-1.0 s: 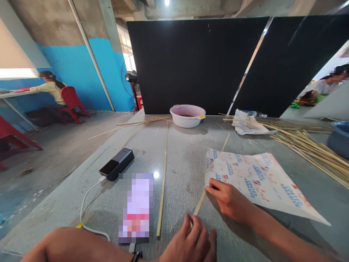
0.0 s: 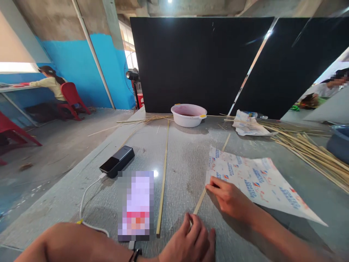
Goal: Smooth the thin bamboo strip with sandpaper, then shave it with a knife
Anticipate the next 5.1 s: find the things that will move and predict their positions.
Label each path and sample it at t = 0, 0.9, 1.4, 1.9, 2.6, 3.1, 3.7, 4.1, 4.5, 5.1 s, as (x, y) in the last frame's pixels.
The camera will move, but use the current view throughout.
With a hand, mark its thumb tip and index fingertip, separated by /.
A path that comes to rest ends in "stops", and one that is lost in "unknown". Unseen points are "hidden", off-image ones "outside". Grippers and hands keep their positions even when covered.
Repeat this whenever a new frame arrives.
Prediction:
printed sandpaper sheet: (256, 182) (260, 182) (262, 185) (264, 189) (260, 193) (253, 184) (249, 185) (259, 185) (258, 192) (258, 191)
thin bamboo strip: (203, 196) (204, 195) (205, 194) (206, 197) (201, 207) (203, 201) (201, 206) (204, 197) (200, 206) (201, 204)
left hand: (212, 247)/(213, 228) (210, 247)/(212, 228) (211, 245)/(214, 226) (212, 249)/(214, 229) (217, 254)/(212, 228) (215, 253)/(213, 230) (218, 256)/(213, 230) (217, 253)/(213, 229) (214, 250)/(212, 229) (216, 254)/(213, 229)
right hand: (217, 197)/(208, 203) (220, 194)/(211, 199) (223, 192)/(212, 197) (222, 194)/(213, 199) (219, 203)/(210, 210) (213, 201)/(209, 210) (212, 201)/(207, 210) (215, 199)/(207, 206) (215, 201)/(207, 208) (215, 204)/(204, 209)

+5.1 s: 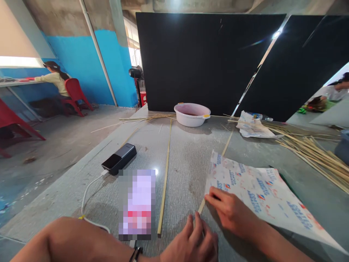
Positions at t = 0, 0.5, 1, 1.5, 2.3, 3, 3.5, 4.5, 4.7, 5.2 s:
printed sandpaper sheet: (263, 194) (252, 184) (269, 185) (267, 189) (247, 190) (264, 196) (259, 195) (250, 193) (258, 191) (241, 182)
thin bamboo strip: (203, 205) (202, 207) (208, 196) (204, 201) (200, 209) (203, 203) (209, 193) (201, 209) (203, 205) (206, 199)
left hand: (217, 255)/(215, 230) (218, 252)/(215, 230) (213, 248)/(217, 230) (213, 248)/(215, 231) (216, 249)/(214, 230) (216, 250)/(214, 231) (216, 252)/(215, 231) (218, 252)/(215, 231) (216, 251)/(215, 231) (217, 249)/(215, 232)
right hand: (217, 205)/(206, 210) (218, 209)/(207, 213) (228, 192)/(216, 196) (225, 206)/(211, 207) (207, 204)/(203, 214) (215, 202)/(208, 209) unknown

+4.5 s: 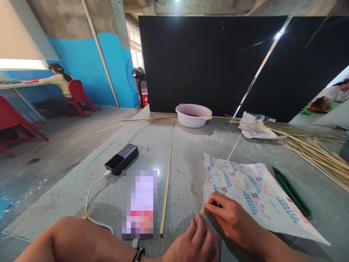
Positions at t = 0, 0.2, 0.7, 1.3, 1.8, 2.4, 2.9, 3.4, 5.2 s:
printed sandpaper sheet: (252, 195) (260, 193) (243, 183) (242, 181) (257, 188) (267, 196) (261, 200) (271, 199) (254, 190)
thin bamboo strip: (202, 210) (205, 206) (207, 201) (209, 199) (206, 203) (207, 202) (201, 211) (206, 202) hidden
right hand: (212, 209)/(207, 218) (216, 206)/(209, 214) (217, 195)/(211, 198) (215, 187)/(214, 195) (212, 203)/(209, 212) (215, 201)/(211, 210) (214, 204)/(210, 214) (214, 203)/(210, 214) (209, 206)/(204, 211)

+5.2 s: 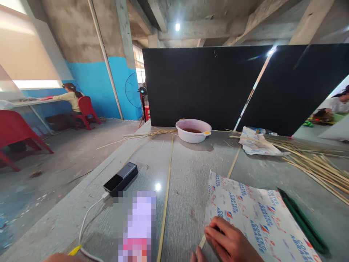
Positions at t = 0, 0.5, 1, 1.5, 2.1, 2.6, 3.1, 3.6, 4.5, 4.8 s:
printed sandpaper sheet: (258, 218) (263, 222) (268, 225) (259, 227) (261, 233) (264, 234) (261, 233) (264, 231) (263, 229) (271, 233)

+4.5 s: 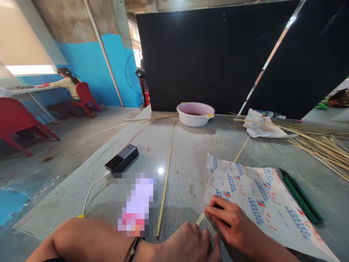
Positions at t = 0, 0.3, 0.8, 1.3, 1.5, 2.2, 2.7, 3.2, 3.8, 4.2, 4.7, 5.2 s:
printed sandpaper sheet: (260, 202) (268, 206) (266, 203) (261, 204) (262, 207) (268, 201) (260, 203) (270, 207) (276, 204) (272, 207) (263, 202) (258, 206)
thin bamboo strip: (201, 218) (203, 216) (204, 212) (201, 218) (200, 220) (204, 209) (200, 217) (203, 215) (207, 206) (206, 209) (205, 213) (199, 229)
left hand: (210, 249)/(217, 237) (210, 249)/(220, 237) (212, 256)/(224, 243) outside/(223, 246) (210, 261)/(222, 246) (213, 261)/(223, 244) (213, 261)/(218, 246) (214, 253)/(220, 239) (214, 260)/(226, 246) (215, 257)/(226, 243) (211, 255)/(223, 243) (211, 255)/(223, 244)
right hand: (209, 212)/(207, 222) (214, 212)/(206, 218) (216, 212)/(208, 219) (213, 213)/(207, 221) (214, 211)/(208, 220) (215, 210)/(210, 219) (216, 213)/(210, 223) (217, 211)/(210, 220) (218, 197)/(214, 205) (216, 205)/(211, 213) (215, 211)/(208, 219) (212, 215)/(206, 224)

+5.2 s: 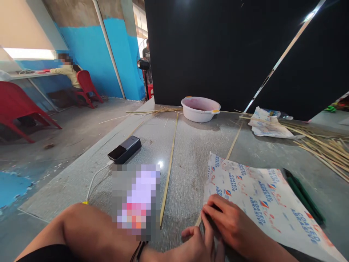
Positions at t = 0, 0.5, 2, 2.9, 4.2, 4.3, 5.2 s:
printed sandpaper sheet: (261, 202) (270, 201) (259, 205) (268, 189) (254, 197) (251, 188) (247, 187)
thin bamboo strip: (199, 221) (204, 207) (198, 220) (203, 202) (196, 216) (199, 208) (197, 207)
left hand: (209, 245)/(221, 235) (203, 247)/(215, 240) (201, 245)/(209, 241) (200, 245)/(213, 239) (215, 255)/(212, 240) (217, 255)/(214, 240) (216, 260)/(213, 242)
right hand: (213, 209)/(207, 216) (216, 203)/(209, 209) (217, 214)/(205, 217) (218, 201)/(210, 208) (211, 209)/(204, 213) (211, 208)/(203, 213) (209, 204)/(201, 207)

